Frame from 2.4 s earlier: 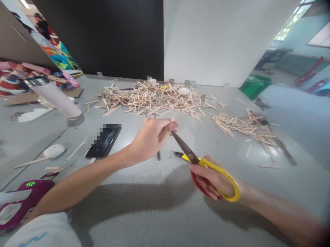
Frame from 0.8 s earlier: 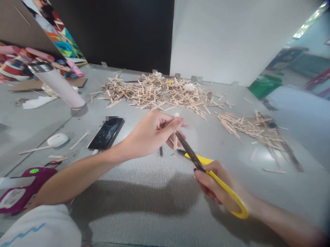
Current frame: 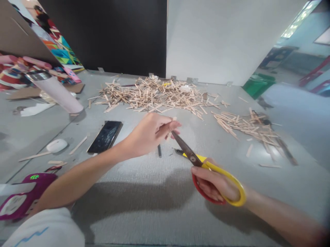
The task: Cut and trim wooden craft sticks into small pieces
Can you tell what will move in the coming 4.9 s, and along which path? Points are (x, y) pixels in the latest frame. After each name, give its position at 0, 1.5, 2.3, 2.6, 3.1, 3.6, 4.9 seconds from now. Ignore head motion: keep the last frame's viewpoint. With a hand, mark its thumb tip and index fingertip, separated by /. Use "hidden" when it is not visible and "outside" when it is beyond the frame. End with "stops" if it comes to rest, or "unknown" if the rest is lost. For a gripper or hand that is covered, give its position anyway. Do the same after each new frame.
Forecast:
wooden craft stick: (173, 128) hidden (168, 116) (169, 117) (174, 122) (173, 117) (179, 123)
right hand: (188, 167)/(209, 193) (190, 166)/(212, 191) (197, 157)/(199, 191) (197, 159)/(199, 191) (198, 161)/(200, 192) (198, 159)/(203, 191) (193, 170)/(204, 197)

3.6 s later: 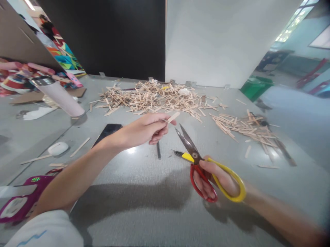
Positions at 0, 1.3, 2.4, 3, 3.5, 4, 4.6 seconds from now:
scissors with red and yellow handles: (199, 161) (200, 168) (202, 163) (201, 158) (200, 157) (200, 164) (206, 164)
wooden craft stick: (171, 119) (177, 125) (177, 130) (176, 128) (169, 120) (176, 124) (173, 117)
left hand: (169, 123)/(173, 129) (177, 134)/(182, 128) (172, 135)/(178, 138) (172, 136)/(178, 135) (167, 128)/(170, 123) (178, 131)/(177, 128) (175, 126)/(174, 127)
right hand: (196, 160)/(201, 192) (191, 171)/(202, 197) (200, 165)/(214, 191) (195, 159)/(214, 181) (188, 163)/(203, 172) (198, 166)/(201, 191) (201, 168)/(206, 192)

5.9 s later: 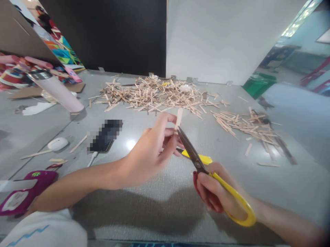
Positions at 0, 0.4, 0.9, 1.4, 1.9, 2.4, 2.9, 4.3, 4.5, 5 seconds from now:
scissors with red and yellow handles: (203, 171) (202, 172) (201, 172) (202, 169) (203, 162) (202, 162) (201, 168) (198, 173) stops
wooden craft stick: (178, 123) (177, 127) (174, 130) (171, 125) (171, 118) (170, 117) (173, 123) stops
left hand: (181, 138)/(180, 131) (181, 129)/(184, 129) (179, 124)/(180, 138) (178, 117)/(182, 124) (176, 122)/(180, 128) (172, 123)/(179, 124) (181, 134)/(181, 128) (184, 145)/(181, 134) (184, 145)/(181, 134) (182, 126)/(185, 129)
right hand: (191, 174)/(208, 202) (187, 173)/(204, 202) (185, 174)/(210, 206) (194, 174)/(207, 202) (194, 164)/(204, 192) (193, 164)/(204, 190) (193, 172)/(206, 201) (184, 174)/(202, 200) (185, 174)/(204, 201) (184, 174)/(206, 199)

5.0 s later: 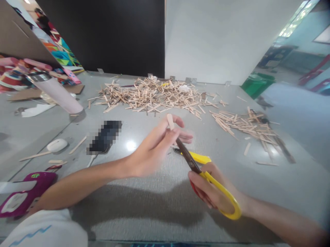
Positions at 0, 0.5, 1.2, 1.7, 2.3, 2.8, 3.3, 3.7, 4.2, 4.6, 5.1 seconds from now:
scissors with red and yellow handles: (197, 171) (197, 170) (197, 170) (197, 170) (195, 170) (195, 170) (199, 168) (198, 154) (197, 154) (205, 162) (205, 175)
wooden craft stick: (171, 125) (170, 126) (172, 124) (172, 124) (171, 131) (171, 131) (166, 133) (161, 131) (162, 110) (165, 121) (171, 125)
left hand: (180, 126)/(183, 129) (178, 113)/(185, 120) (180, 117)/(188, 119) (182, 118)/(189, 122) (182, 115)/(184, 129) (183, 117)/(183, 132) (177, 125)/(179, 136) (172, 119)/(173, 130) (164, 109)/(167, 124) (172, 130)/(179, 122) (178, 137)/(187, 121)
right hand: (182, 173)/(204, 198) (187, 175)/(203, 202) (184, 172)/(201, 199) (181, 174)/(199, 197) (182, 173)/(199, 198) (182, 171)/(199, 197) (192, 172)/(213, 203) (191, 158)/(198, 179) (190, 155)/(191, 175) (199, 167)/(200, 193) (202, 182)/(202, 195)

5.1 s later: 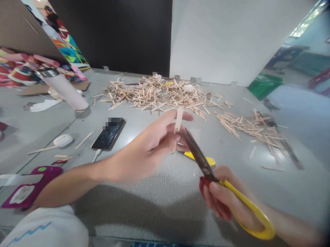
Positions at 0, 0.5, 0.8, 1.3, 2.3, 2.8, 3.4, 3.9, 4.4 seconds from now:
scissors with red and yellow handles: (210, 177) (209, 179) (216, 148) (207, 141) stops
wooden craft stick: (178, 124) (178, 126) (186, 122) (184, 136) (170, 145) (157, 129) (171, 140) (181, 172) hidden
yellow and black utility knife: (196, 158) (196, 158) (196, 158) (196, 158) (197, 141) (216, 129) (218, 132) stops
left hand: (186, 138)/(195, 121) (185, 144)/(198, 122) (187, 131)/(193, 135) (179, 138)/(181, 142) (178, 141)/(177, 140) (159, 136)/(161, 136) (170, 146)/(164, 151) (167, 177)/(172, 182) unknown
right hand: (208, 184)/(207, 197) (205, 188)/(210, 198) (200, 156)/(216, 167) (208, 147)/(213, 148) (202, 141)/(205, 135) (219, 126)/(223, 124) (217, 132)/(218, 126) (214, 134)/(215, 129) (214, 134)/(215, 129)

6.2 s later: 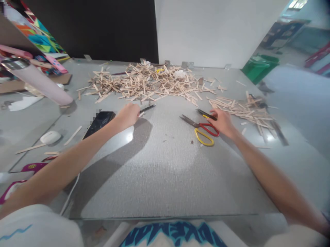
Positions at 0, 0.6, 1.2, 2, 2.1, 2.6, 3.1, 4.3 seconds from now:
wooden craft stick: (141, 115) (159, 123) (136, 145) (169, 109) (172, 106) (170, 105) (168, 108) (160, 128)
yellow and black utility knife: (209, 116) (209, 115) (208, 115) (208, 116) (209, 115) (208, 115) (203, 115) (194, 138)
left hand: (145, 115)/(140, 115) (153, 124)/(154, 128) (133, 141)/(135, 147) unknown
right hand: (206, 119)/(208, 113) (206, 119)/(207, 113) (206, 118)/(207, 113) (207, 118)/(207, 113) (207, 118)/(207, 113) (206, 118)/(206, 113) (200, 116)/(200, 111) (192, 135)/(185, 129)

